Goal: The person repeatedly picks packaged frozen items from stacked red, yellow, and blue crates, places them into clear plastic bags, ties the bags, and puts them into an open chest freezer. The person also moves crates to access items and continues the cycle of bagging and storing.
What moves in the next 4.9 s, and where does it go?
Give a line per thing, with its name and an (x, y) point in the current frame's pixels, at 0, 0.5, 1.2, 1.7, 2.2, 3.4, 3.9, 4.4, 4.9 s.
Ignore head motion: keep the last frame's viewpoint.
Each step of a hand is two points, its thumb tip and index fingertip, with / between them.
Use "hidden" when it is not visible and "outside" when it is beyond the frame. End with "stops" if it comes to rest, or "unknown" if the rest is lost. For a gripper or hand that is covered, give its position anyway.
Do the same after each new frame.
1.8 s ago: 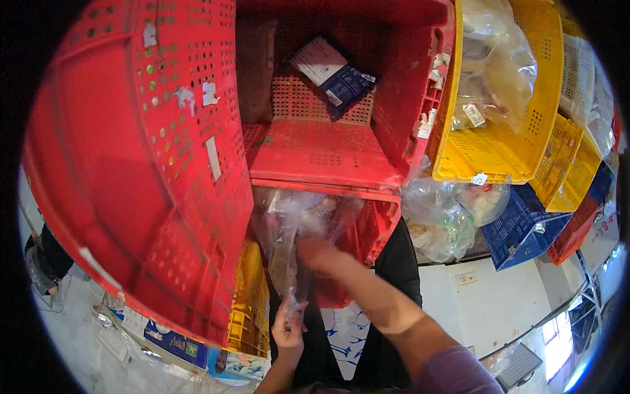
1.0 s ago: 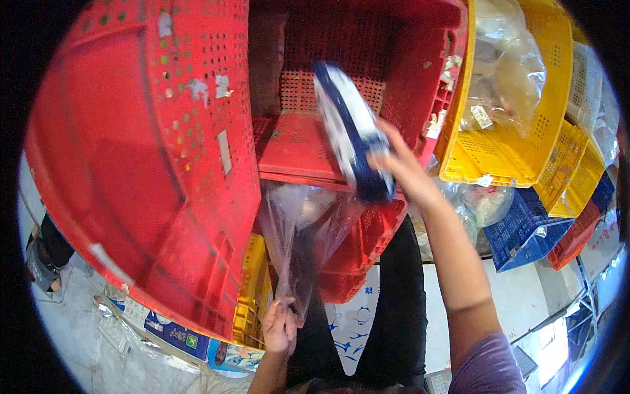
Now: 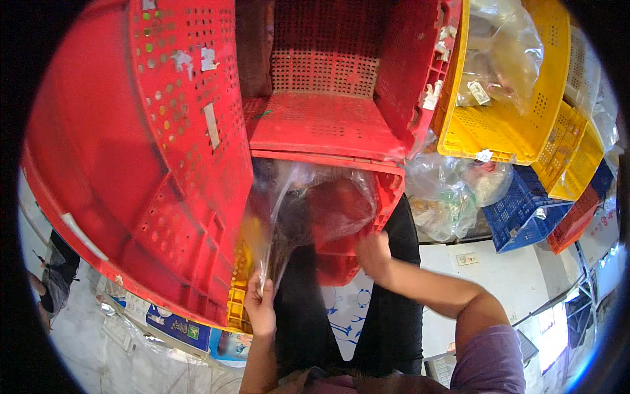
clear plastic bag with handles: (307, 209) (295, 211) (321, 216) (284, 225) (278, 222) (314, 215) (291, 215) (314, 219) (311, 220)
large brown food packet: (255, 49) (255, 49) (255, 49) (240, 47) (239, 47) (290, 197) (287, 195) (301, 200) hidden
red-labelled packet of white balls: hidden hidden hidden hidden hidden (255, 25) (254, 33) (366, 317) (320, 194)
left hand: (264, 281)/(266, 273) (268, 310)/(272, 311) (286, 315)/(290, 314) (287, 313)/(284, 309) (293, 304)/(293, 303) (295, 307)/(292, 296) (295, 308)/(290, 298) (286, 313)/(285, 293) (290, 314)/(291, 300)
right hand: (365, 255)/(366, 256) (343, 162)/(344, 147) (402, 271)/(406, 246) (238, 53)/(265, 53) (230, 56)/(248, 42) (309, 104)/(306, 114) (262, 36)/(265, 37) (381, 270)/(378, 256) (343, 212)/(348, 197)

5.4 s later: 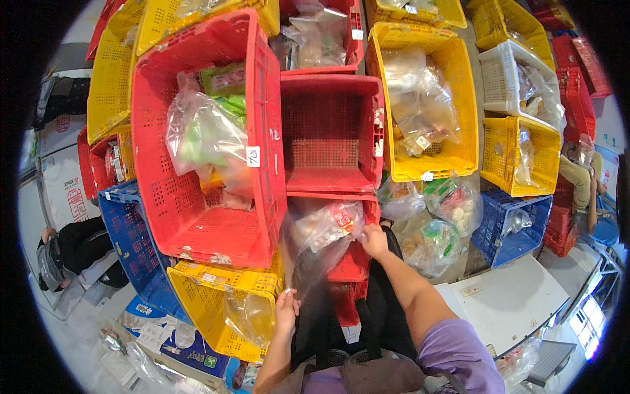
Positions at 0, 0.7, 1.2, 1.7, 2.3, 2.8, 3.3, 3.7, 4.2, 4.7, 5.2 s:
clear plastic bag with handles: (317, 234) (334, 287) (424, 344) hidden outside outside outside outside outside outside outside
red-labelled packet of white balls: (328, 225) (336, 311) (436, 370) hidden outside hidden hidden hidden outside outside outside
left hand: (290, 292)/(297, 292) (285, 316)/(294, 317) (313, 371)/(318, 375) unknown
right hand: (362, 235)/(365, 232) (365, 299)/(373, 308) (455, 356)/(445, 365) outside outside outside outside outside outside outside outside

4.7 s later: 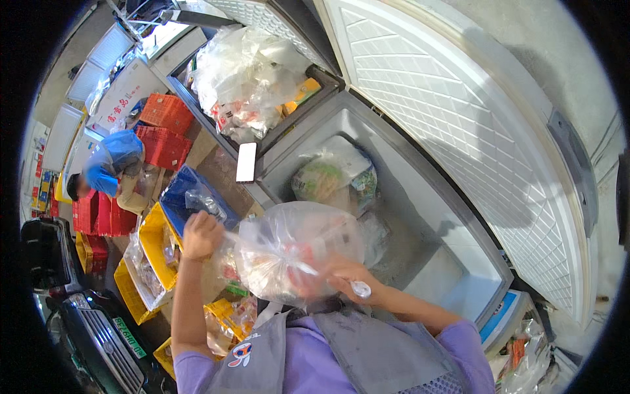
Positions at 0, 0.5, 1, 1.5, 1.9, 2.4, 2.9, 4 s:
clear plastic bag with handles: (298, 251) (286, 250) (293, 245) (294, 243) (294, 242) (299, 249) (303, 198) (340, 173)
red-labelled packet of white balls: (290, 271) (288, 271) (283, 275) (289, 273) (292, 272) (301, 243) (310, 212) (357, 176)
left hand: (220, 235)/(215, 235) (218, 237)/(216, 235) (229, 254)/(234, 244) (270, 240)/(277, 234) (272, 242)/(276, 237) (242, 248)/(231, 244) (256, 212)/(258, 215) (255, 271)/(247, 259)
right hand: (328, 288)/(335, 287) (331, 242)/(343, 250) (268, 255)/(270, 252) (280, 258)/(281, 257) (296, 253)/(293, 248) (289, 268)/(283, 253) (313, 183)/(311, 183) (366, 186)/(366, 186)

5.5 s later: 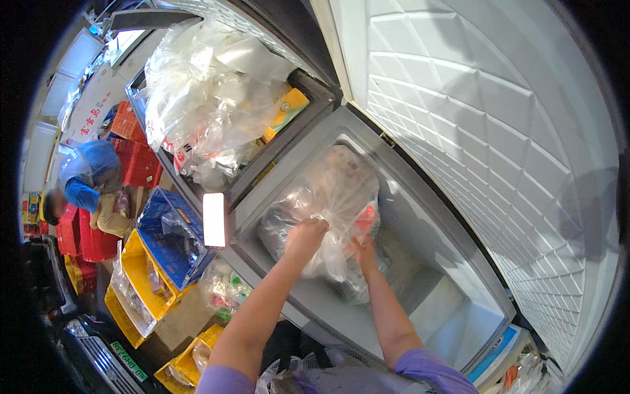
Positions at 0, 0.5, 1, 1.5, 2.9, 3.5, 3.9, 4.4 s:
clear plastic bag with handles: (330, 212) (324, 214) (328, 217) (335, 215) (314, 211) (324, 210) (310, 213) (309, 225)
red-labelled packet of white balls: (352, 222) (351, 214) (350, 220) (354, 227) (307, 208) (312, 204) (309, 202) (300, 184)
left hand: (328, 231)/(327, 222) (325, 239)/(323, 213) (264, 258)/(270, 260) (346, 236)/(341, 211) (293, 202)/(287, 197) (306, 195)/(301, 190) (274, 226)/(275, 237) (310, 244)/(314, 235)
right hand: (352, 239)/(365, 227) (341, 230)/(339, 222) (376, 244)/(375, 234) (390, 219)/(409, 223) (376, 177)/(381, 175) (395, 167)/(388, 170) (344, 236)/(344, 212) (328, 191)/(318, 189)

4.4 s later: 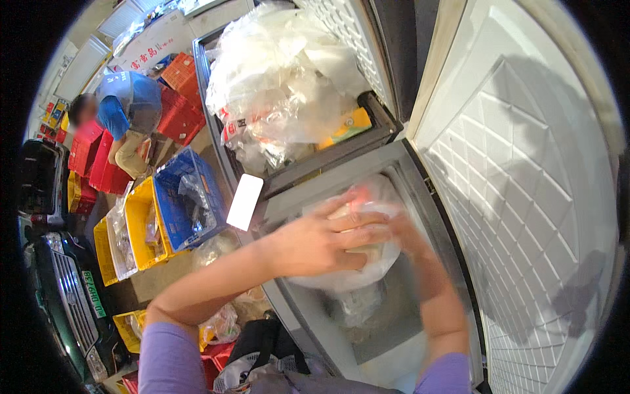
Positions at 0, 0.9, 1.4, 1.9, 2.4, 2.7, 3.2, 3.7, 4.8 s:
clear plastic bag with handles: (349, 241) (342, 237) (340, 234) (344, 236) (339, 231) (335, 236) (341, 234) (338, 236) (353, 235)
red-labelled packet of white balls: (354, 202) (349, 199) (347, 210) (347, 210) (345, 210) (346, 209) (342, 214) (337, 214) (350, 223)
left hand: (350, 259)/(358, 252) (350, 225)/(360, 207) (284, 241)/(284, 239) (312, 242)/(314, 235) (335, 222)/(333, 218) (296, 218)/(292, 217) (287, 244)/(285, 241) (318, 235)/(326, 222) (350, 221)/(352, 217)
right hand: (373, 216)/(364, 211) (354, 232)/(359, 230) (386, 245)/(388, 243) (372, 215)/(371, 222) (344, 215)/(347, 214) (377, 204)/(372, 204) (404, 214)/(406, 216) (343, 231)/(342, 230) (378, 254)/(377, 249)

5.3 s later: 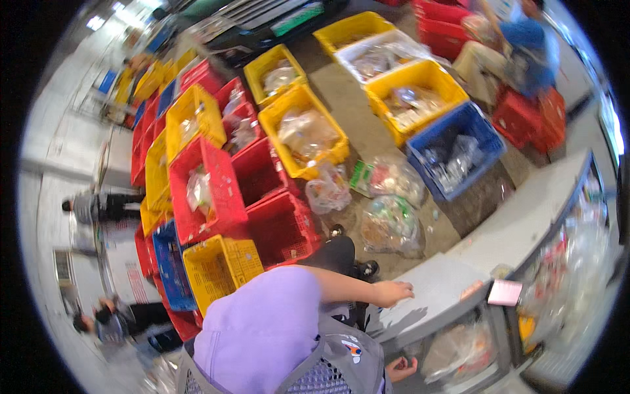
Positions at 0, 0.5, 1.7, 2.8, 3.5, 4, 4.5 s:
crumpled clear plastic bag: (200, 190) (200, 190) (214, 192) (226, 180) (225, 175) (247, 183) (239, 186)
white numbered sticker: hidden hidden hidden (204, 179) (225, 175) (214, 177) hidden
left hand: (395, 301)/(410, 297) (251, 224)/(250, 217) (218, 227)/(215, 229) (252, 169)/(258, 169) (243, 153)/(246, 144) (276, 159)/(274, 151) (263, 158)/(267, 152)
right hand: (404, 359)/(416, 359) (406, 239)/(410, 235) (225, 194)/(230, 194) (215, 152)/(213, 154) (228, 176)/(229, 174) (220, 174)/(218, 175) (220, 176)/(219, 176)

